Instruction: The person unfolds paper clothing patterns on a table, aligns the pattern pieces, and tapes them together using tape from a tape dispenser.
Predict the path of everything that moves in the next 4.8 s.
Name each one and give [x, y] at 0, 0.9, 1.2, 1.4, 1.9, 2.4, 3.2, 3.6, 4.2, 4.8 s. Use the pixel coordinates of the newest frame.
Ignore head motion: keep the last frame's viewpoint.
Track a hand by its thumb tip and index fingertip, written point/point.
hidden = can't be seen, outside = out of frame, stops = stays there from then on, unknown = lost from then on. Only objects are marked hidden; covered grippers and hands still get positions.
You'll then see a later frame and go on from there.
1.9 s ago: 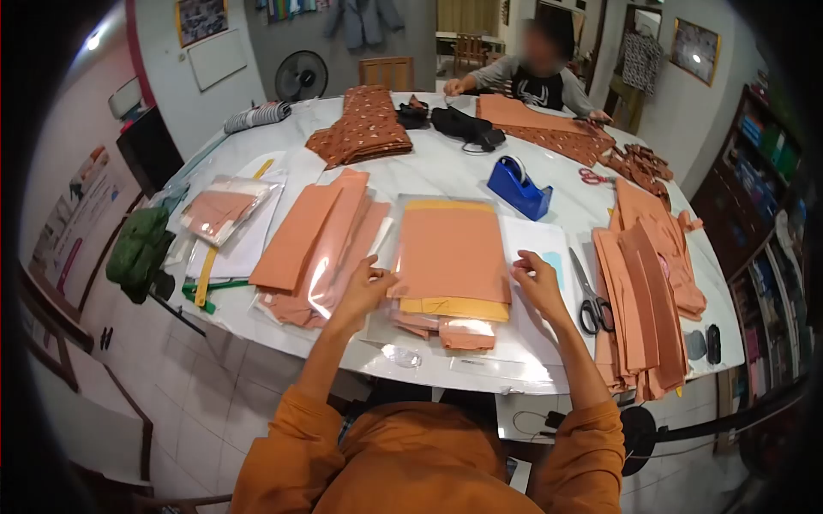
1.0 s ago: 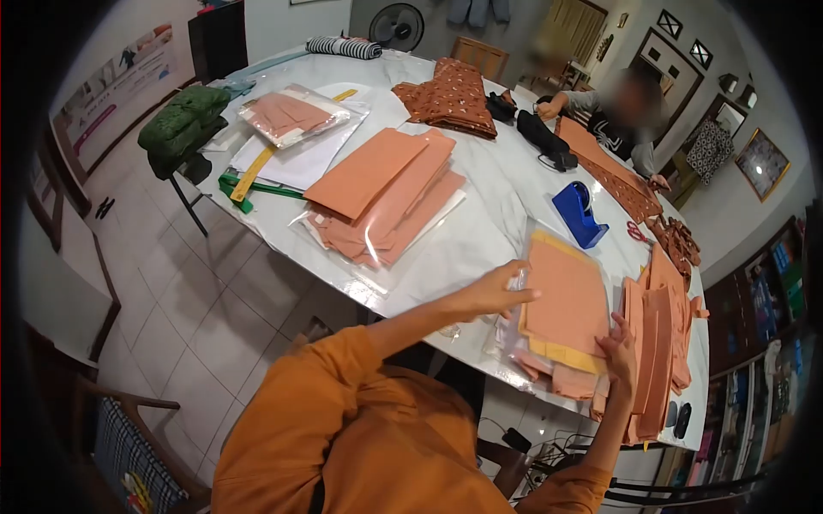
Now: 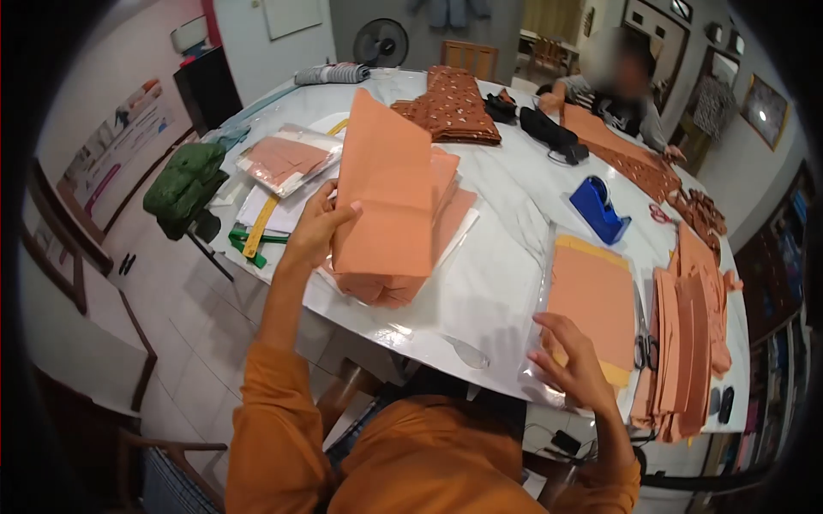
clear bag of orange and yellow patterns: [589, 308] [597, 317] [591, 318] [591, 316] [583, 311] [573, 256] [462, 175] [270, 159] [278, 159] [302, 150]
folded orange paper pattern: [385, 190] [487, 259] [477, 255] stops
left hand: [360, 204]/[357, 186] [492, 270]/[497, 230] [559, 306]/[544, 282] [553, 311]/[543, 294] [569, 325]/[562, 304] [535, 299]/[535, 258] [416, 208]/[421, 184] [241, 153]/[243, 150] [269, 157]/[257, 154] [357, 180]/[358, 139]
right hand: [533, 356]/[539, 315] [616, 325]/[635, 313] [614, 343]/[629, 341] [616, 345]/[630, 339] [610, 350]/[622, 338] [623, 316]/[618, 293] [601, 316]/[617, 279] [588, 321]/[592, 306] [634, 364]/[648, 350] [648, 361]/[664, 342]

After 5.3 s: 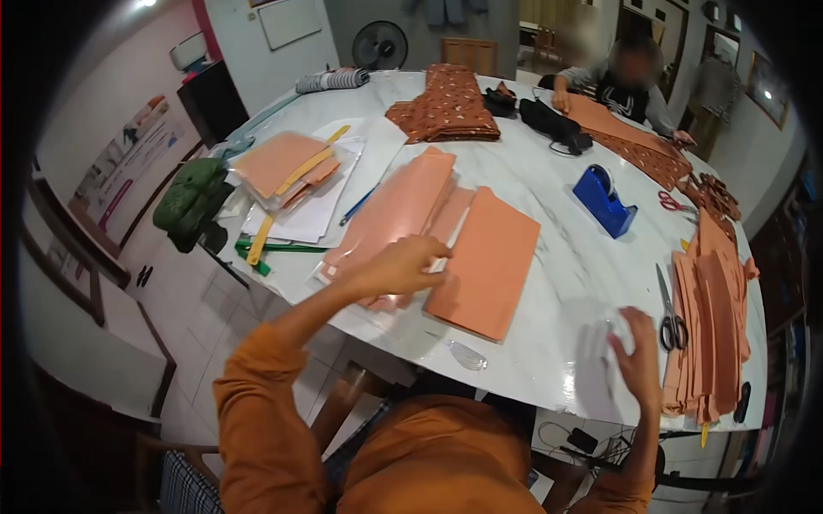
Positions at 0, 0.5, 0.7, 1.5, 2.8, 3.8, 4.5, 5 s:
folded orange paper pattern: [486, 265] [501, 265] [520, 280] [284, 161] stops
clear sleeve of long orange patterns: [399, 224] [399, 224] [399, 224] [399, 224] [541, 290] [550, 284] stops
blue pen: [358, 206] [358, 206] [358, 206] [358, 206] [397, 200] [603, 350] [668, 262] [666, 268]
left hand: [444, 278]/[444, 257] [464, 301]/[455, 265] [484, 301]/[485, 260] [279, 156]/[271, 145] [380, 215]/[380, 215] [519, 370]/[523, 360] [390, 313]/[380, 277] [484, 351]/[488, 309]
right hand: [611, 339]/[622, 311] [501, 355]/[502, 319] [523, 366]/[527, 337] [594, 364]/[598, 351] [560, 378]/[580, 355] [597, 356]/[600, 343] [668, 282]/[670, 282] [619, 300]/[633, 290]

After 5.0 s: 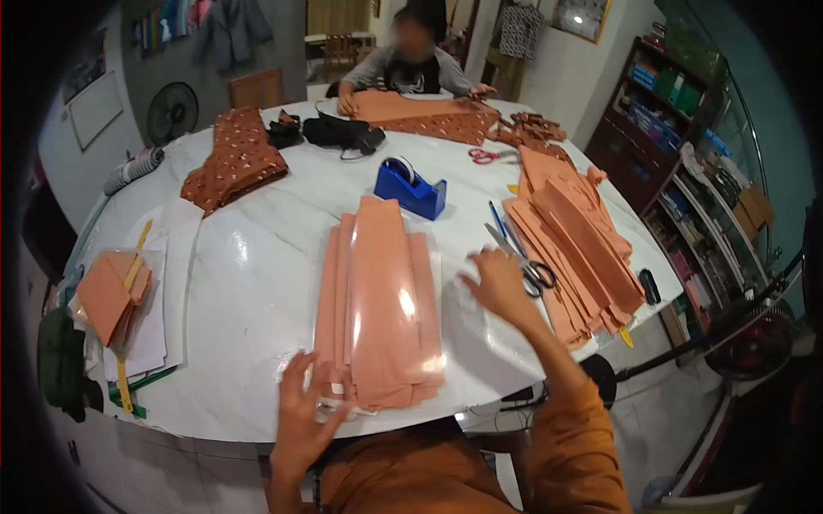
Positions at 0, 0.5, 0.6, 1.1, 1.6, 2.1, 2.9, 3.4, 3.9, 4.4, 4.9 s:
clear sleeve of long orange patterns: [381, 306] [338, 311] [333, 309] [330, 302] [329, 306] [331, 316] [333, 311] [323, 315] [322, 313] [330, 317] [340, 394]
blue tape dispenser: [410, 189] [410, 189] [410, 189] [417, 180] [452, 172] stops
left hand: [347, 403]/[327, 365] [357, 410]/[330, 358] [345, 412]/[317, 357] [342, 413]/[316, 358] [329, 403]/[314, 365] [330, 404]/[315, 366] [331, 403]/[307, 362] [384, 448]/[344, 379] [311, 411]/[286, 360] [246, 331]/[251, 320] [299, 447]/[301, 417]
right hand: [461, 281]/[471, 263] [393, 264]/[391, 232] [410, 213]/[420, 172] [425, 204]/[444, 177] [454, 198]/[484, 175] [434, 336]/[435, 320] [399, 359]/[408, 328] [390, 390]/[405, 322] [400, 360]/[392, 327] [400, 311]/[399, 305] [383, 357]/[377, 344]

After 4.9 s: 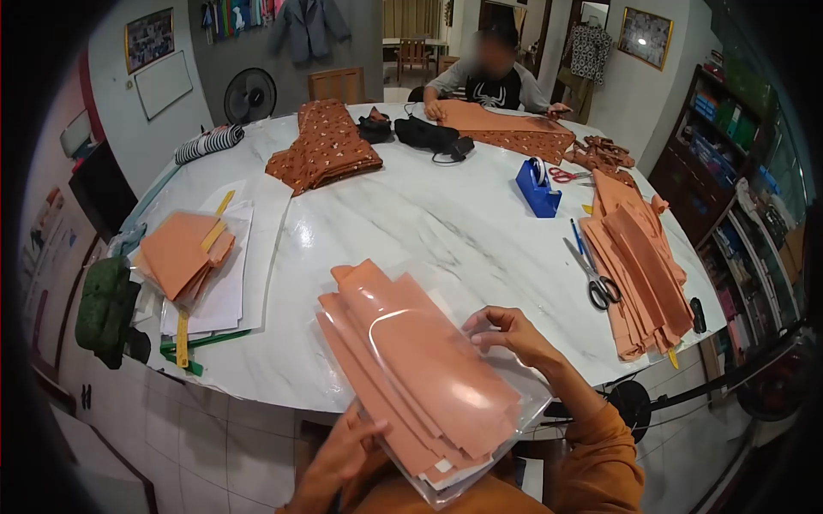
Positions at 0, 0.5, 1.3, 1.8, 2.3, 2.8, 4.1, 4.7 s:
clear sleeve of long orange patterns: [422, 375] [408, 368] [372, 388] [358, 358] [344, 354] [324, 340] [372, 332] [332, 235]
left hand: [384, 418]/[384, 391] [429, 445]/[431, 421] [372, 452]/[394, 426] [359, 445]/[374, 410] [334, 430]/[353, 391] [333, 427]/[342, 387] [343, 380]/[297, 328] [246, 342]/[221, 285]
right hand: [475, 342]/[470, 330] [459, 374]/[448, 341] [418, 422]/[406, 386] [412, 457]/[386, 406] [385, 412]/[361, 376] [392, 377]/[390, 351] [418, 346]/[425, 291] [376, 252]/[383, 194]

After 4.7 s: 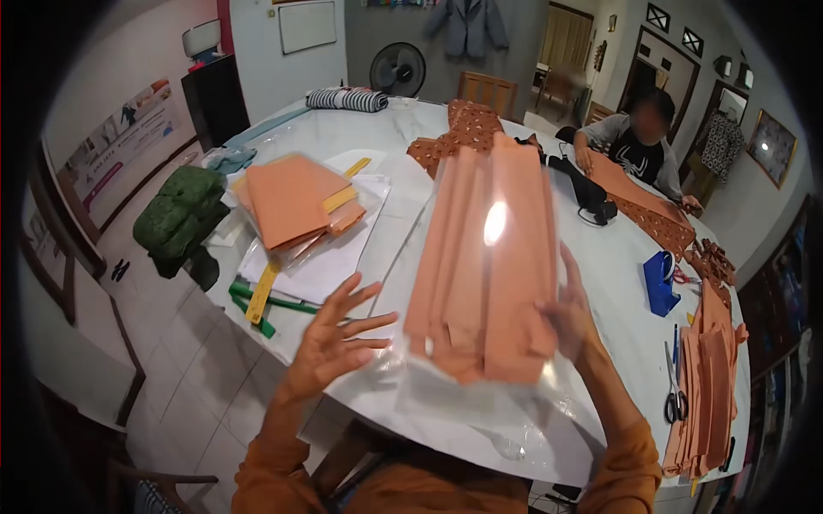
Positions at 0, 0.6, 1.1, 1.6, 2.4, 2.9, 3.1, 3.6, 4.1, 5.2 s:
clear sleeve of long orange patterns: [489, 263] [463, 228] [463, 228] [461, 225] [457, 227] [455, 226] [454, 226] [460, 231] stops
large taped orange paper pattern: hidden hidden hidden hidden [499, 208] [493, 218] [501, 207] [606, 271] [597, 365] [563, 387]
left hand: [372, 355]/[359, 274] [249, 231]/[248, 225] [434, 257]/[429, 246] [510, 242]/[490, 224] [477, 226]/[479, 221] [468, 222]/[473, 215] [470, 218]/[472, 212] [524, 306]/[514, 266] unknown
right hand: [537, 307]/[555, 246] [521, 257]/[518, 245] [552, 353]/[542, 353] [556, 322]/[549, 324] [515, 208]/[516, 209] [490, 218]/[495, 214] [504, 208]/[505, 207] [618, 267]/[615, 256] [618, 363]/[619, 344] [604, 420]/[614, 408]

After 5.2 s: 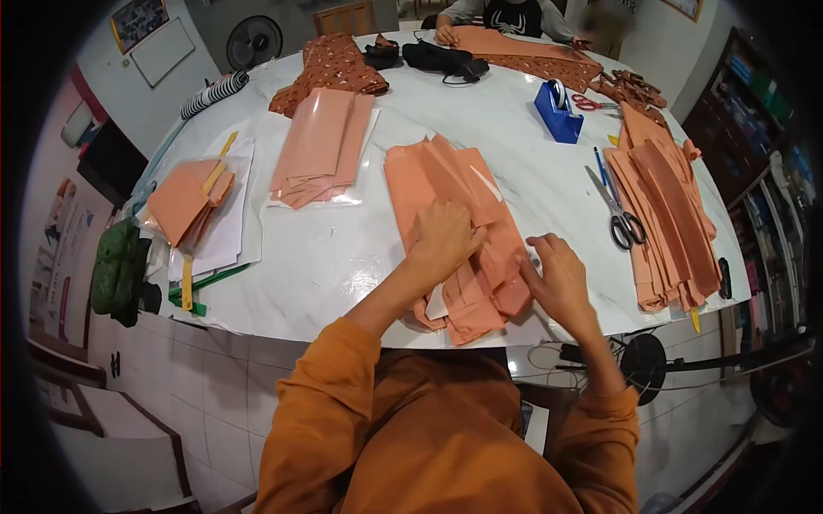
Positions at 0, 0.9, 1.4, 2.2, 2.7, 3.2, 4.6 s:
large taped orange paper pattern: [457, 240] [391, 238] [380, 246] [343, 259] [356, 257] [263, 265] [263, 265]
small orange paper pattern piece: hidden [420, 206] [420, 206] [420, 206] [421, 212] [406, 211] [433, 262]
left hand: [488, 232]/[454, 216] [332, 265]/[294, 233] [266, 272]/[247, 242] [258, 278]/[231, 248] [254, 281]/[227, 256] [319, 296]/[276, 249] [343, 292]/[338, 234]
right hand: [518, 261]/[529, 244] [495, 276]/[509, 264] [586, 252]/[590, 250] [565, 221]/[572, 213] [434, 206]/[460, 184] [447, 224]/[444, 188] [554, 263]/[558, 248]

